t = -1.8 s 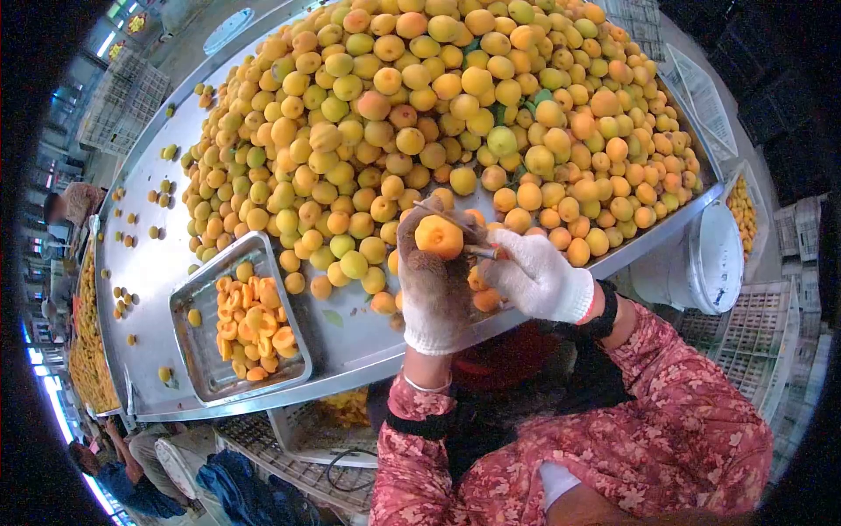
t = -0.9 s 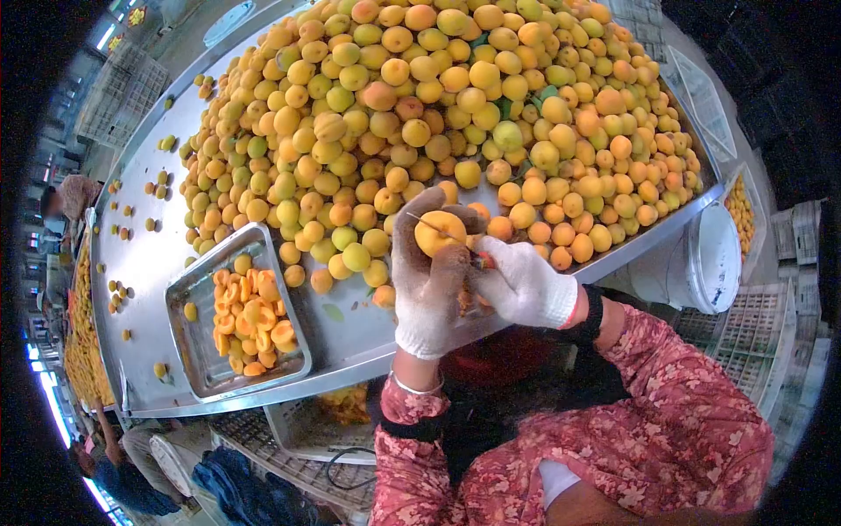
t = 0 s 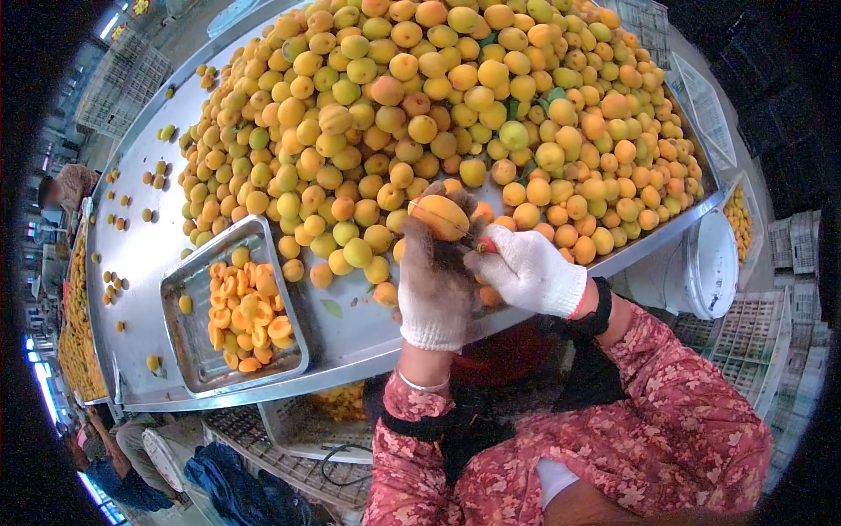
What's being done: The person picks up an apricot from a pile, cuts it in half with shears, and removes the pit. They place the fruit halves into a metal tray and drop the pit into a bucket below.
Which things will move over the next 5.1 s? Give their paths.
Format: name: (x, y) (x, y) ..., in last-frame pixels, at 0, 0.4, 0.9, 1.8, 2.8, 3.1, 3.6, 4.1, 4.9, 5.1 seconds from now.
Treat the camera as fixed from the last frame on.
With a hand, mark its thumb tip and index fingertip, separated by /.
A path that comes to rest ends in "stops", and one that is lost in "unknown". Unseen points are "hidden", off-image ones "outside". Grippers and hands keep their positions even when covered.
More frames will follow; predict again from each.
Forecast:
red-handled curved pitting knife: (480, 243) (479, 246) (483, 239) (476, 243) (481, 246) (488, 243) (506, 214) (513, 214) (608, 157) (602, 177)
large yellow-orange apricot: (442, 218) (437, 220) (447, 218) (444, 221) (450, 223) (461, 222) (471, 212) (472, 230) (495, 241) (493, 245)
left hand: (395, 221)/(436, 191) (420, 224)/(451, 198) (418, 222)/(449, 199) (397, 224)/(472, 208) (460, 231)/(453, 198) (475, 237)/(458, 189) (471, 243)/(463, 194) (487, 253)/(478, 226) (512, 253)/(494, 217) (510, 256)/(492, 223)
right hand: (469, 264)/(486, 253) (471, 267)/(482, 253) (473, 262)/(484, 247) (469, 267)/(477, 258) (478, 270)/(472, 272) (492, 258)/(487, 202) (513, 225)/(491, 201) (497, 235)/(490, 214) (565, 152)/(554, 154) (546, 172)/(546, 164)

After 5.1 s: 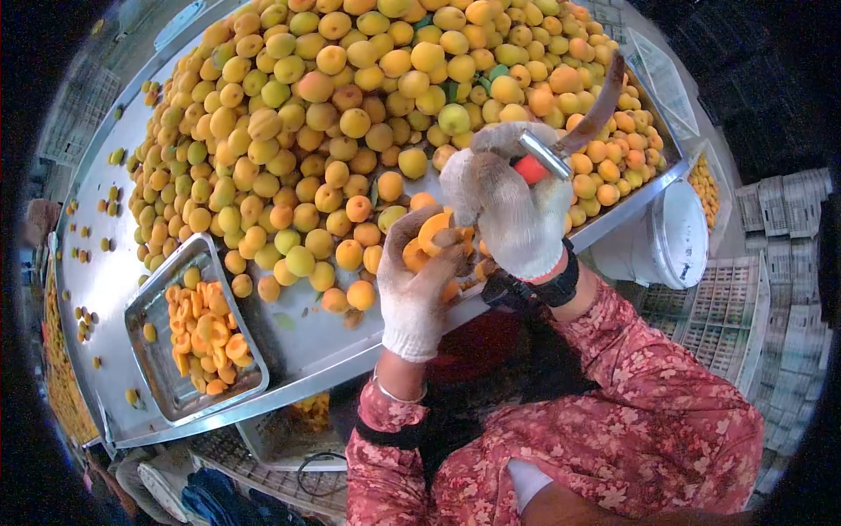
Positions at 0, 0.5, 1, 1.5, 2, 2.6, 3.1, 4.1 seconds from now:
red-handled curved pitting knife: (545, 155) (527, 117) (501, 128) (507, 130) (506, 125) (528, 124) (530, 132) (480, 173)
large yellow-orange apricot: (435, 239) (439, 244) (443, 249) (415, 228) (220, 319) (209, 350) stops
left hand: (454, 250)/(433, 216) (461, 253)/(433, 209) (463, 255)/(443, 215) (418, 227)/(419, 205) (237, 320)/(213, 306) (406, 247)/(400, 226) (429, 214)/(435, 185) (460, 209)/(433, 171)
right hand: (478, 156)/(478, 147) (495, 119)/(489, 135) (485, 122)/(481, 147) (478, 140)/(471, 134) (494, 144)/(482, 142) (521, 139)/(504, 151) (528, 146)/(509, 150) (471, 201)/(455, 183)

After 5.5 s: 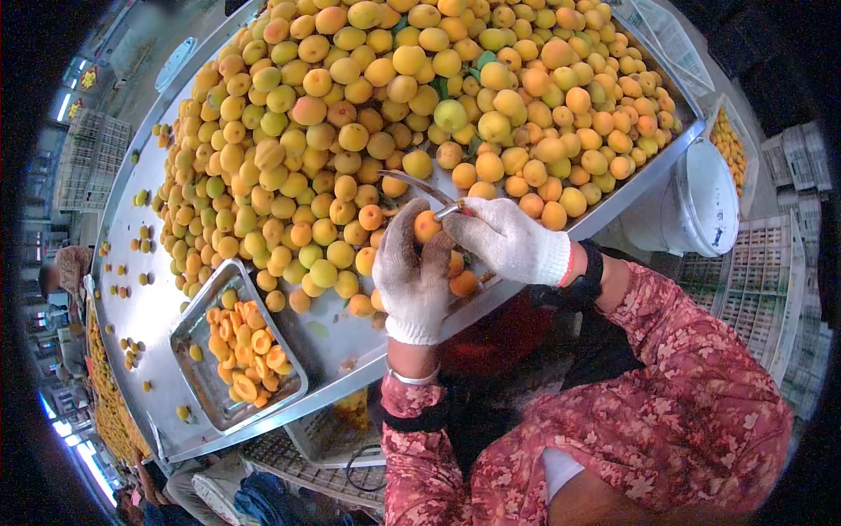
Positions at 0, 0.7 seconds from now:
small orange apricot: (428, 226) (398, 221)
left hand: (438, 235)/(420, 207) (402, 226)/(391, 192)
right hand: (449, 227)/(442, 232) (458, 198)/(457, 251)

